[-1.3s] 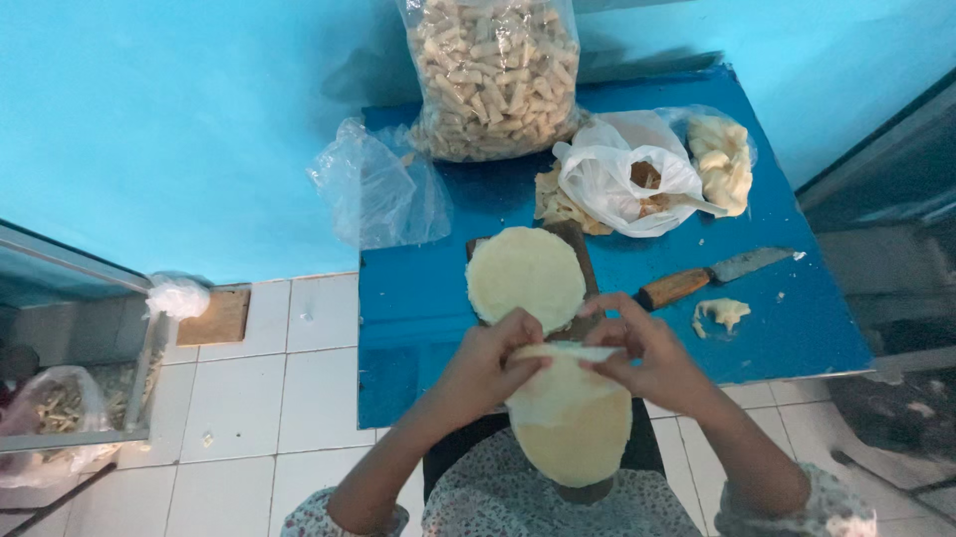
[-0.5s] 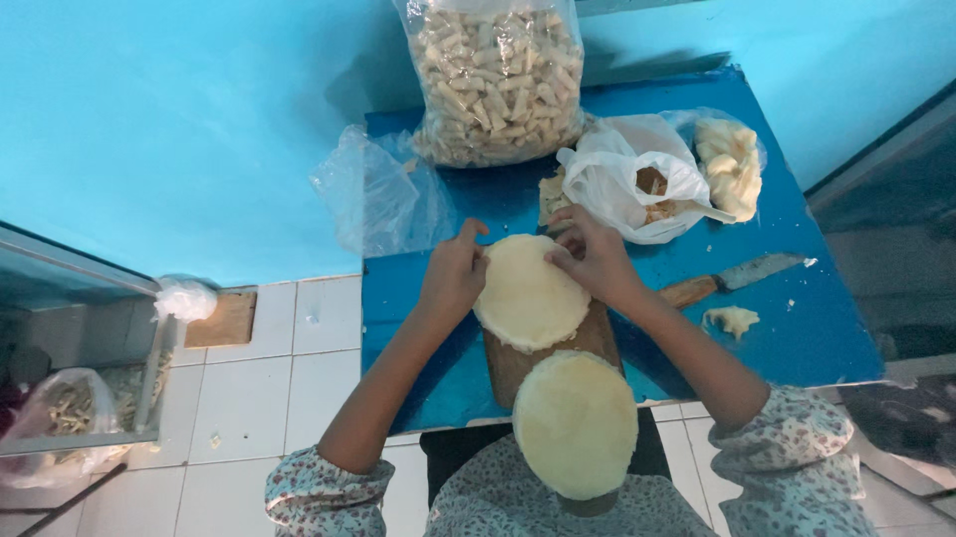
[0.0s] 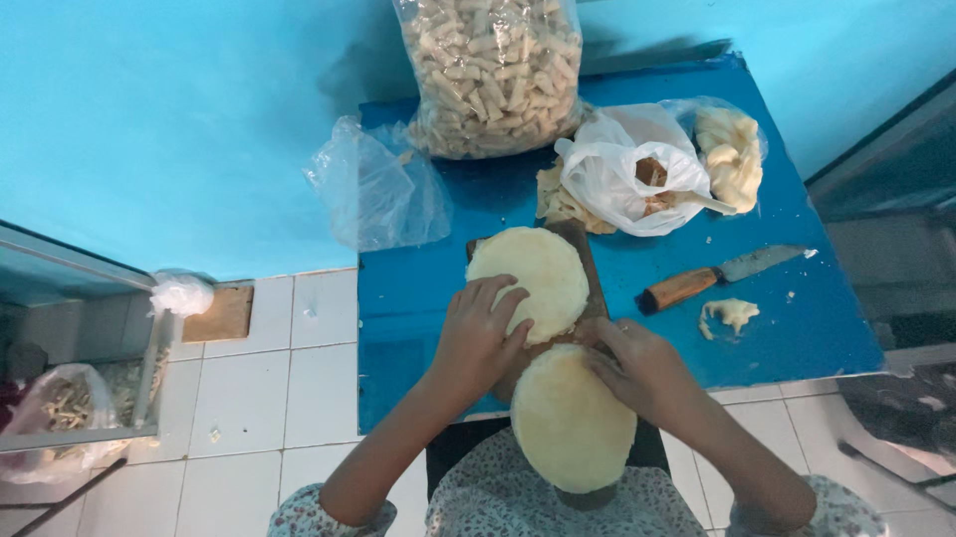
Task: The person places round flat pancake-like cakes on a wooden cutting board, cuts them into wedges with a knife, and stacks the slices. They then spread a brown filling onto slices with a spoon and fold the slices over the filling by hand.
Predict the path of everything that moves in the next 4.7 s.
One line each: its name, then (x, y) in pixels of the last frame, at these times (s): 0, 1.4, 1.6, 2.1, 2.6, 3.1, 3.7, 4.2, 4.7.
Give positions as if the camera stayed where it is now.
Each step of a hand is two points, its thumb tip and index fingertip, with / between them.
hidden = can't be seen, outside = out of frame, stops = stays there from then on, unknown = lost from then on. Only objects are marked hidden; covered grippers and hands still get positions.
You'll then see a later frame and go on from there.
thin round pancake: (574, 418) (532, 284) (528, 280) (528, 280) (528, 280) hidden hidden hidden hidden
thin round pancake: hidden (570, 416) (570, 416) (569, 415) (559, 369) (529, 282) (528, 280) (528, 280) hidden
thin round pancake: hidden hidden hidden hidden (573, 419) (573, 419) (573, 419) (576, 425) (537, 293)
left hand: (529, 328)/(527, 296) (496, 260)/(491, 241) (505, 282)/(496, 247) (536, 351)/(533, 336) (543, 355)/(524, 346) (499, 256)/(489, 246) (507, 297)/(496, 266) (567, 402)/(559, 367) (522, 268)/(508, 244)
right hand: (588, 364)/(587, 335) (551, 247)/(557, 202) (564, 264)/(577, 218) (584, 372)/(574, 344) (573, 363)/(564, 305) (551, 258)/(556, 209) (589, 365)/(590, 334) (592, 390)/(594, 374) (559, 278)/(561, 224)

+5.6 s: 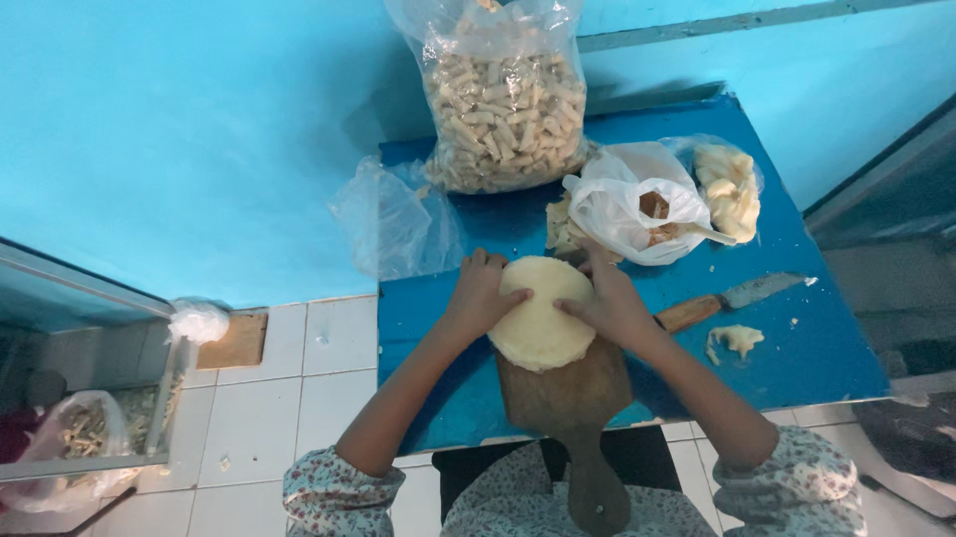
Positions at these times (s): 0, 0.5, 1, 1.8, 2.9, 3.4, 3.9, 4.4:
stack of pale round pancakes: (541, 313) (541, 314) (542, 313) (581, 375) (558, 349) stops
wooden-handled knife: (723, 300) (723, 300) (723, 300) (723, 300) (737, 312) (773, 369) (729, 381) (752, 394)
left hand: (532, 294)/(509, 261) (540, 300)/(524, 259) (546, 298)/(535, 261) (558, 344)/(550, 298) (585, 376)/(591, 320) (586, 361)/(591, 311) (679, 410)/(722, 362) (681, 431)/(736, 384)
right hand: (555, 302)/(576, 239) (542, 296)/(552, 225) (550, 302)/(540, 231) (589, 342)/(568, 263) (690, 331)/(708, 315) (756, 420)/(774, 440) (716, 437)/(723, 463) (730, 442)/(733, 469)

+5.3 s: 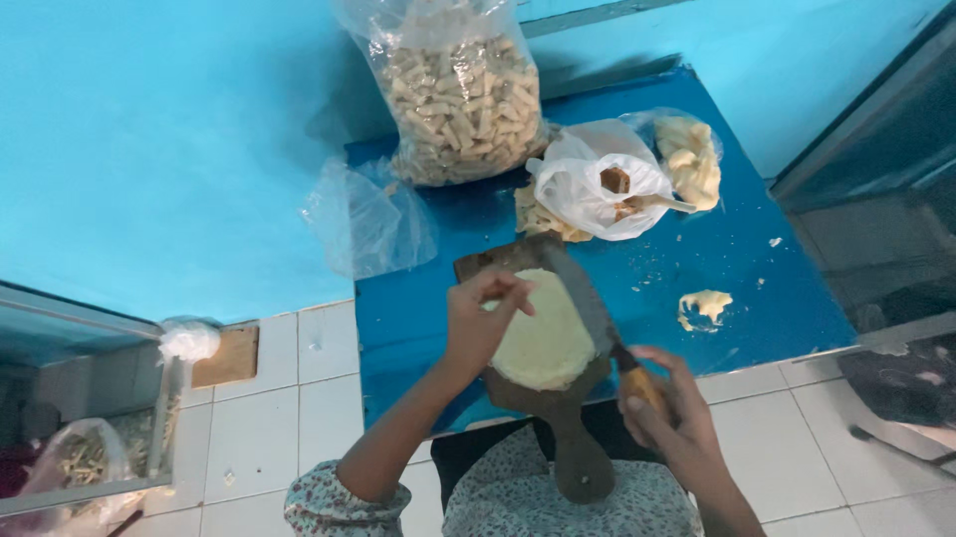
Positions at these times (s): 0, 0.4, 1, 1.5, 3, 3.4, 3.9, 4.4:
wooden-handled knife: (618, 351) (593, 358) (589, 361) (588, 361) (580, 348) stops
left hand: (531, 288)/(528, 289) (569, 363)/(537, 310) (565, 366)/(537, 312) (574, 366)/(535, 311) (579, 371)/(535, 312) (577, 364)/(531, 308) (580, 364)/(531, 308) (573, 359)/(526, 304)
right hand: (630, 401)/(636, 350) (615, 407)/(607, 338) (614, 414)/(597, 345) (615, 416)/(598, 345) (602, 400)/(585, 332) (599, 396)/(582, 331) (603, 410)/(585, 342) (611, 404)/(588, 342)

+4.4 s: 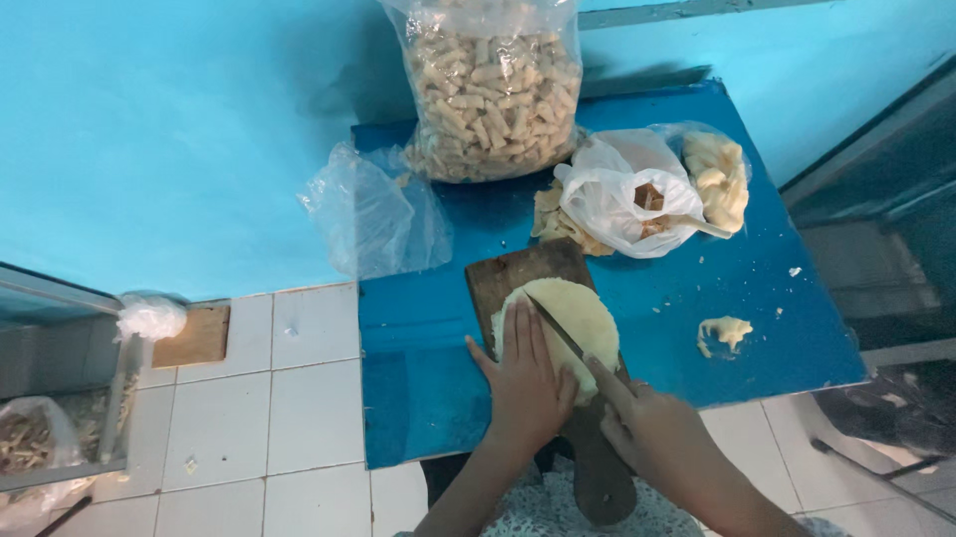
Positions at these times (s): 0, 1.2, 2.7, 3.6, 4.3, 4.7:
wooden-handled knife: (592, 365) (590, 376) (599, 374) (604, 384) (599, 390) (606, 396)
left hand: (570, 368)/(528, 309) (563, 362)/(523, 305) (552, 342)/(510, 291) (543, 336)/(500, 286) stops
right hand: (608, 416)/(589, 352) (608, 441)/(595, 368) (620, 432)/(601, 363) (631, 443)/(611, 376) (617, 441)/(605, 385) (626, 451)/(611, 387)

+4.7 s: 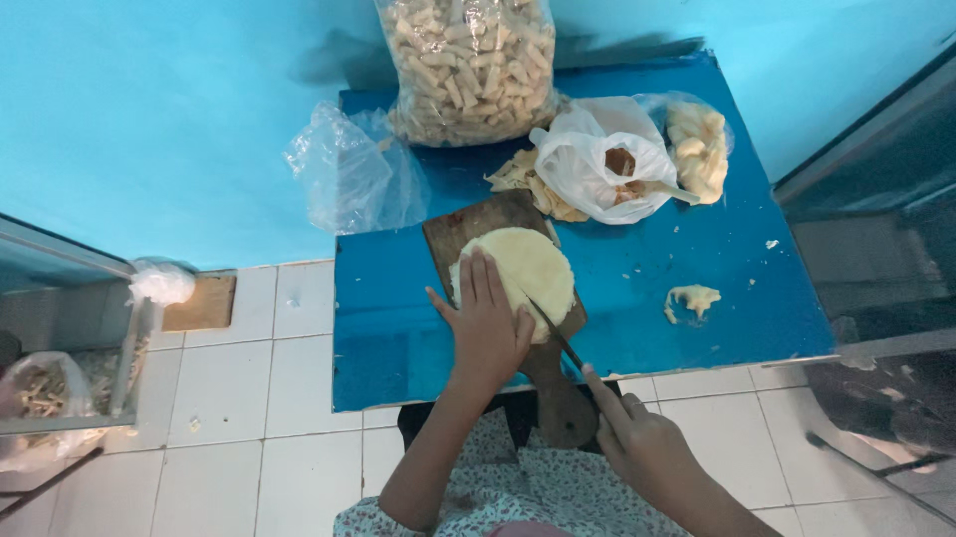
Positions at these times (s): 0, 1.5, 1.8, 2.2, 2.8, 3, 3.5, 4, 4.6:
stack of pale round pancakes: (514, 283) (517, 284) (519, 286) (518, 292) (502, 309) (499, 305) (571, 309) (517, 299) (523, 299)
half-round stack of pancakes: hidden hidden (550, 281) (552, 284) (562, 282) (594, 259) (684, 263) (618, 264) (529, 290)
wooden-handled knife: (580, 365) (612, 317) stops
left hand: (524, 309)/(485, 258) (509, 283)/(474, 244) (518, 284)/(502, 249) (511, 289)/(505, 263) (493, 297)/(490, 269) (491, 287)/(487, 261) (533, 287)/(522, 260) (483, 285)/(459, 250) (505, 294)/(492, 281)
right hand: (605, 425)/(592, 361) (538, 292)/(531, 220) (518, 292)/(466, 221) (523, 291)/(508, 258) (558, 279)/(544, 250) (606, 276)/(595, 247) (683, 263)/(683, 233) (608, 269)/(606, 216) (551, 272)/(557, 221)

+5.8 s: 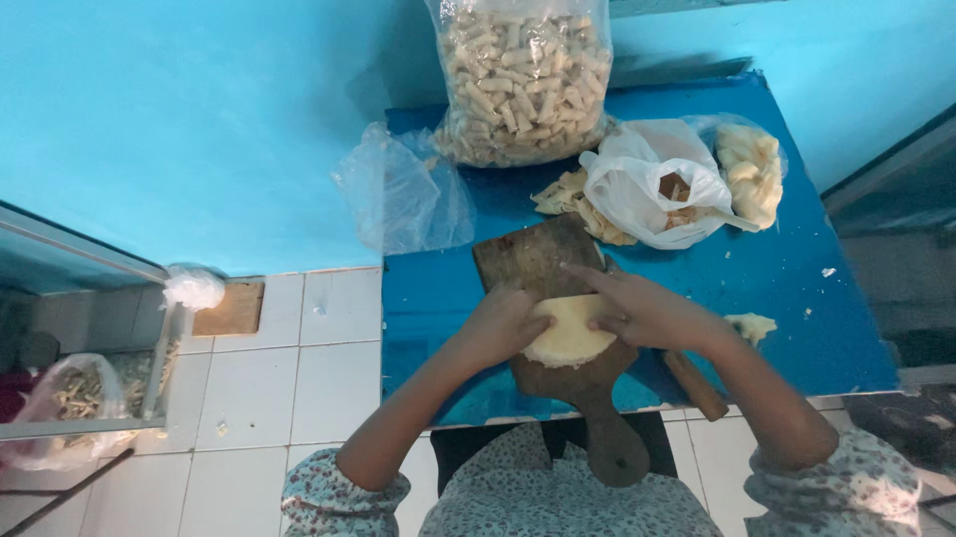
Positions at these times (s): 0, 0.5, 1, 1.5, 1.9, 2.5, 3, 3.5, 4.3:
stack of pale round pancakes: (568, 330) (574, 348) (576, 327) (566, 301) stops
half-round stack of pancakes: (568, 328) (574, 347) (576, 327) (566, 301) stops
wooden-handled knife: (665, 348) (665, 348) (665, 348) (665, 348) (666, 344) (624, 360) (622, 362) (617, 354) (613, 345)
left hand: (550, 325)/(532, 315) (558, 367)/(552, 319) (547, 339)/(543, 308) (538, 317)/(535, 272) (583, 362)/(580, 299) (584, 358)/(559, 303) (590, 360)/(562, 303) stops
right hand: (592, 330)/(567, 262) (604, 363)/(560, 275) (591, 319)/(563, 229) (628, 302)/(646, 247) (678, 389)/(689, 333) (642, 413)/(637, 342) (639, 415)/(630, 338) stops

